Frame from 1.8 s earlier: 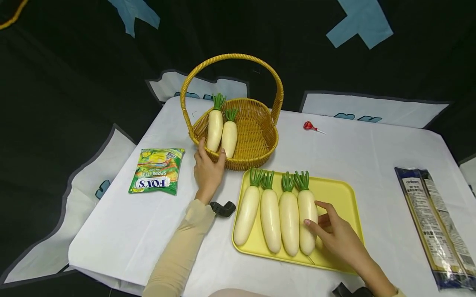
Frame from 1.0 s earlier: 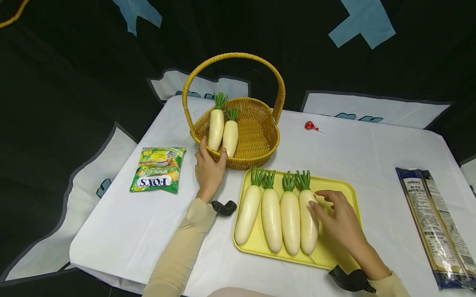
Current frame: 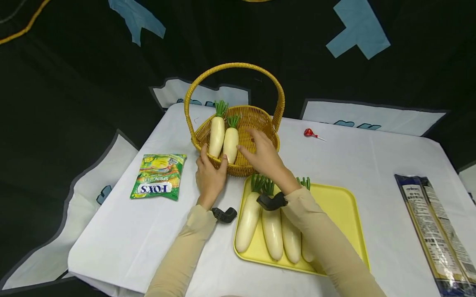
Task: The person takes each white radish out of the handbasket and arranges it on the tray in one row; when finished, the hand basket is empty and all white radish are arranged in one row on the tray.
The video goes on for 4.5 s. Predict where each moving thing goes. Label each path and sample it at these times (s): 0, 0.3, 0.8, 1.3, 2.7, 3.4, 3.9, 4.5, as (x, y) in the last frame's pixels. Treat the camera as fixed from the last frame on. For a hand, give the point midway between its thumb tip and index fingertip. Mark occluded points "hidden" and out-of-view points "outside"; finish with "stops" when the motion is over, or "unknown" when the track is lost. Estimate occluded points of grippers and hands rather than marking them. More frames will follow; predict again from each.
white radish with green top: (231, 144) (231, 144) (230, 144) (231, 144) (234, 143) (250, 133) (285, 144) (333, 203)
right hand: (236, 137) (228, 128) (223, 134) (222, 138) (225, 135) (246, 124) (280, 136) (323, 193)

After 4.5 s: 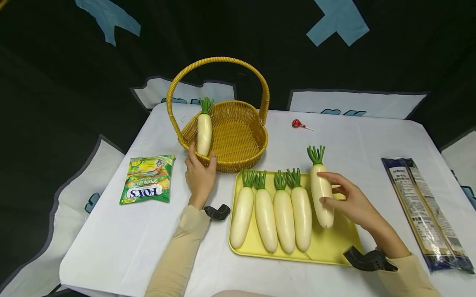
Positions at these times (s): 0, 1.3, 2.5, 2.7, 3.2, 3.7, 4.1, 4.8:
white radish with green top: (321, 194) (319, 220) (316, 218) stops
right hand: (312, 184) (308, 206) (244, 133) (228, 122) (209, 116) (203, 116) (197, 122) (200, 126)

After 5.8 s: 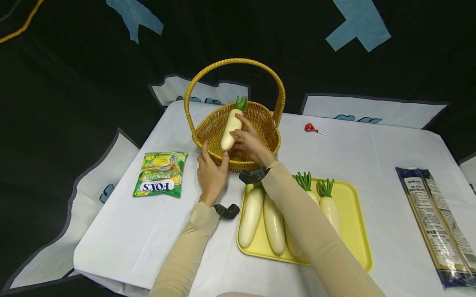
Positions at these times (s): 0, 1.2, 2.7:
white radish with green top: (232, 128) (300, 171) (352, 231)
right hand: (228, 123) (297, 166) (336, 222)

